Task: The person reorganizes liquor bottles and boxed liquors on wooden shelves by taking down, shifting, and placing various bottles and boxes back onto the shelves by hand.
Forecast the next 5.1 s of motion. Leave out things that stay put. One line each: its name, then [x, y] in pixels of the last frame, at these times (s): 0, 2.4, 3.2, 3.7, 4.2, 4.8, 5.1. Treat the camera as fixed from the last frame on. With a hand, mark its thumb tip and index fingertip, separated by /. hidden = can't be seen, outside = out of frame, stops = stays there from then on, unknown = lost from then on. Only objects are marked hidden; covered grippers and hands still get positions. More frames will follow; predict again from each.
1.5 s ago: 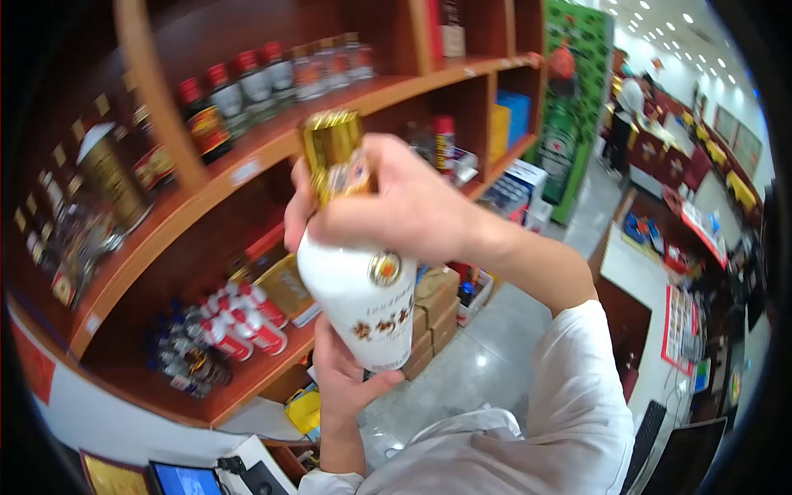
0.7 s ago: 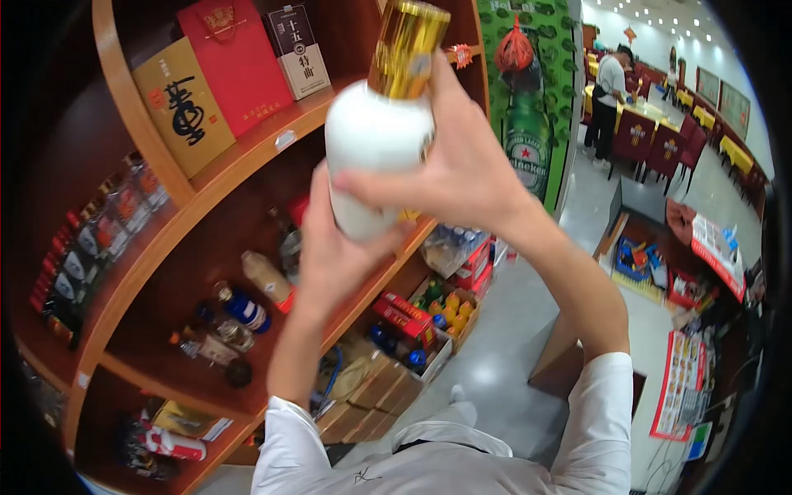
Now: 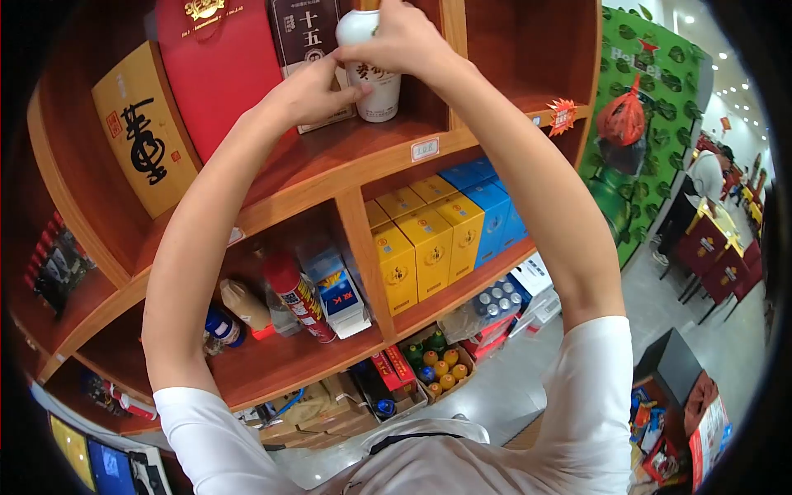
white liquor bottle with gold cap: [371, 62] [373, 82] [367, 60] [362, 61] [370, 78] [363, 60] [367, 63]
maroon and cream liquor box: [309, 56] [338, 90] [324, 60] [320, 53] [333, 81] [318, 48] [327, 73]
left hand: [371, 92]/[343, 68] [340, 93]/[306, 41] [323, 68]/[287, 27] [337, 89]/[283, 40] [332, 94]/[328, 60] [319, 62]/[306, 5] [344, 40]/outside
right hand: [344, 49]/outside [348, 36]/[373, 24] [343, 53]/[378, 10] [342, 48]/[375, 12] [346, 48]/[381, 10] [344, 50]/[376, 13] [348, 40]/[381, 7]

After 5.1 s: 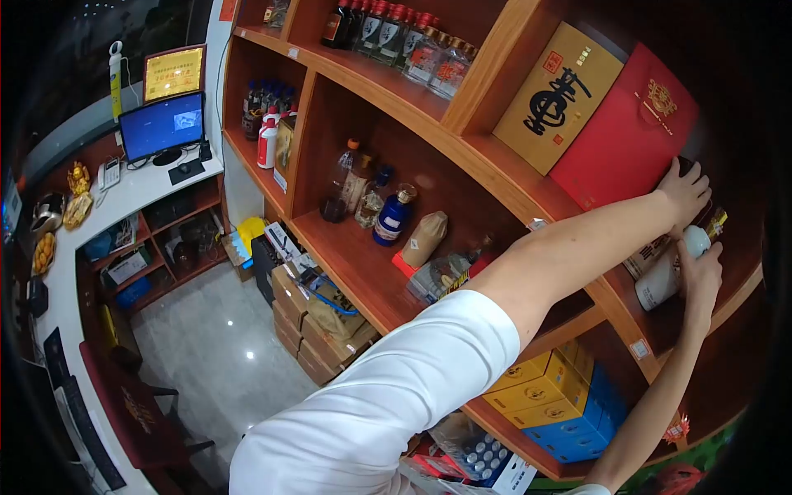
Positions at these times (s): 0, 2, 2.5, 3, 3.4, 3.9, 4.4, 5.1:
white liquor bottle with gold cap: [674, 264] [681, 310] [445, 359] [366, 230] [362, 204] stops
maroon and cream liquor box: [656, 235] [661, 222] stops
left hand: [683, 234]/[707, 190] [669, 291]/[697, 229] [417, 407]/[415, 328] [349, 265]/[347, 235] [309, 247]/[313, 250] [284, 257]/[286, 262] [289, 276]/[289, 277] [342, 356]/[347, 355]
right hand: [685, 240]/[712, 245] [701, 285]/[725, 268] [430, 409]/[467, 324] [350, 234]/[374, 213] [345, 202]/[369, 190] [343, 204]/[366, 192] [344, 224]/[376, 208] [643, 209]/[701, 225]

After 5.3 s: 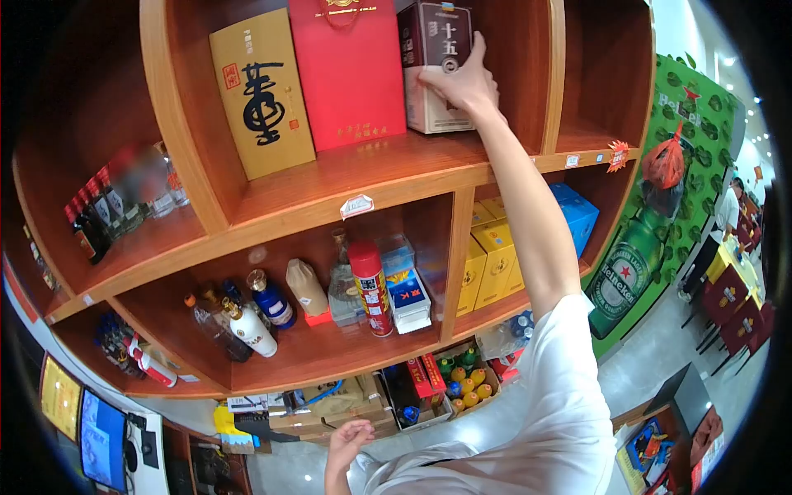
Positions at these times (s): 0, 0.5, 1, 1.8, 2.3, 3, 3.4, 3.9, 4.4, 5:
maroon and cream liquor box: [438, 68] [461, 86] [264, 328] [392, 358] [663, 213] [558, 82] [544, 81] [515, 74] [574, 85] hidden
left hand: [368, 427]/[369, 422] [399, 407]/[389, 357] [253, 407]/[286, 365] [339, 416]/[386, 374] [604, 242]/[608, 237] [485, 331]/[484, 332] [501, 330]/[500, 336] [452, 388]/[447, 389] [428, 431]/[426, 429] [379, 481]/[382, 487]
right hand: [423, 79]/[483, 35] [498, 92]/[539, 40] [245, 430]/[297, 292] [439, 362]/[461, 292] [668, 269]/[688, 217] [560, 94]/[573, 71] [548, 113]/[557, 81] [515, 101]/[526, 82] [578, 117]/[582, 100] [434, 434]/[431, 433]

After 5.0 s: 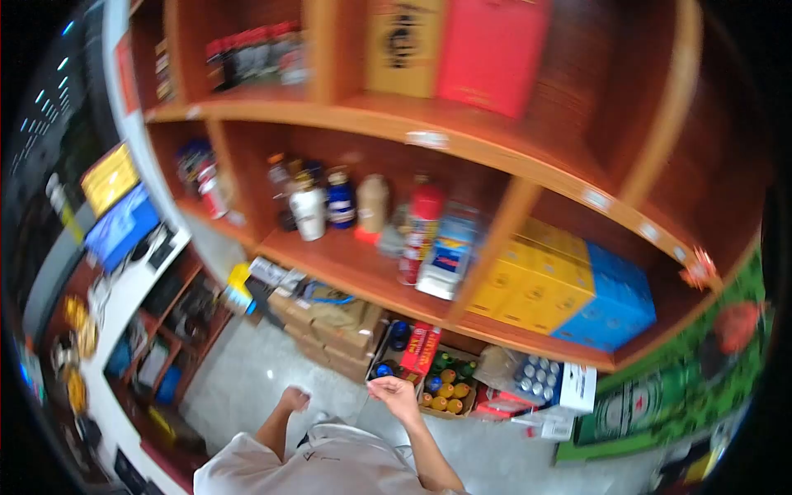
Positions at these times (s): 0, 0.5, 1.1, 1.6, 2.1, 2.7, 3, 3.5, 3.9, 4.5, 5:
gold Moutai box: [226, 188] [226, 188] [226, 188] [226, 188] [219, 190] [206, 209] [186, 217] [179, 246] [170, 244] [193, 254] [266, 366]
gold Moutai box: [236, 185] [236, 185] [236, 185] [236, 185] [236, 185] [236, 185] [236, 185] [230, 188] [219, 190] [153, 240] [125, 336]
left hand: [307, 397]/[306, 404] [215, 419]/[214, 421] [202, 384]/[201, 389] [186, 340]/[185, 345] [197, 276]/[198, 280] [192, 248]/[207, 233] [165, 234]/[183, 201] [148, 251]/[165, 238] [144, 245]/[159, 237] [162, 257]/[181, 245] [194, 356]/[226, 345]
right hand: [373, 385]/[372, 383] [302, 375]/[311, 377] [283, 367]/[288, 371] [193, 176]/[199, 164] [195, 191]/[198, 176] [182, 212]/[182, 195] [142, 199]/[149, 181] [224, 185]/[232, 157] [211, 202]/[208, 180] [138, 248]/[149, 218] [109, 339]/[114, 314]

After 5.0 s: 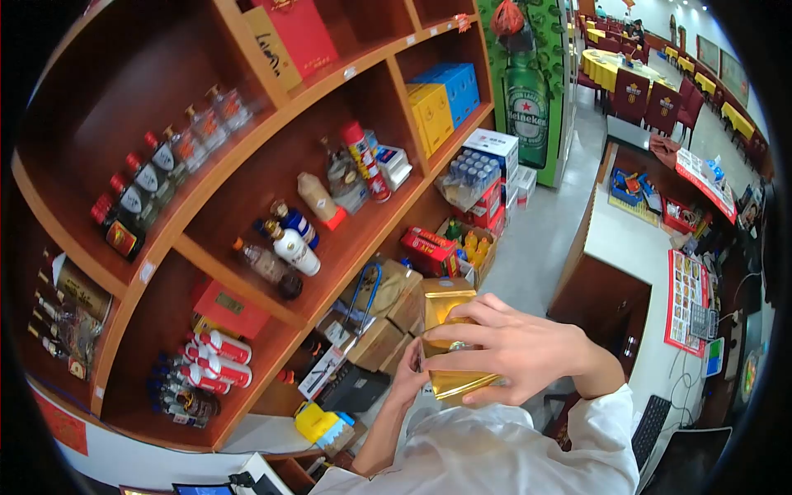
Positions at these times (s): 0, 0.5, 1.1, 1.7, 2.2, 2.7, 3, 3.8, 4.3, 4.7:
gold Moutai box: [445, 303] hidden hidden [444, 190] [444, 207] [432, 205] [424, 198] [383, 7] [369, 11] [361, 14]
gold Moutai box: [458, 359] [484, 242] [496, 157] [423, 2] [345, 17] [337, 23] [322, 30] [333, 17] stops
left hand: [441, 368]/[424, 335] [490, 292]/[480, 268] [495, 213]/[483, 210] [472, 162]/[440, 167] [468, 178]/[433, 188] [461, 177]/[428, 184] [458, 168]/[424, 172] [402, 2]/[377, 7] [390, 20]/[364, 25] [378, 25]/[357, 31]
right hand: [470, 399]/[430, 364] [478, 211]/[466, 190] [498, 143]/[481, 130] outside outside [349, 28]/[348, 18] [332, 35]/[336, 29] outside [388, 9]/outside [379, 13]/outside

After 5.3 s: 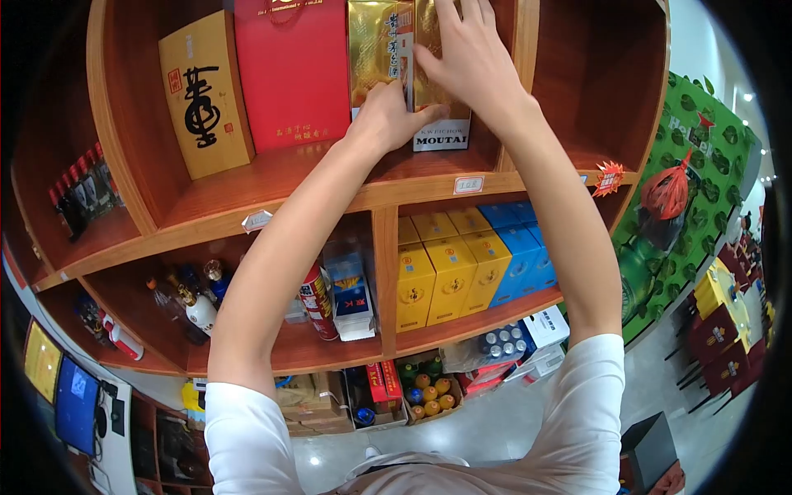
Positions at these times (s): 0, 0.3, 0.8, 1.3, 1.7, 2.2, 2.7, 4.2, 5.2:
gold Moutai box: [442, 72] [445, 74] [470, 37] [484, 64] [473, 70] [431, 78] [394, 70] [356, 68] [567, 95]
left hand: [443, 112]/[402, 97] [447, 104]/[405, 56] [468, 114]/[443, 59] [444, 139]/[414, 64] [460, 196]/[445, 171] [345, 425]/[344, 422] [322, 465]/[322, 465] [326, 461]/[328, 459] [447, 220]/[408, 108]
right hand: [426, 45]/outside [421, 31]/outside [456, 78]/[506, 30] [479, 114]/[534, 41] [464, 92]/[509, 24] [445, 78]/[482, 23] [409, 63]/[451, 8] [352, 100]/[339, 20] [536, 121]/[616, 56]

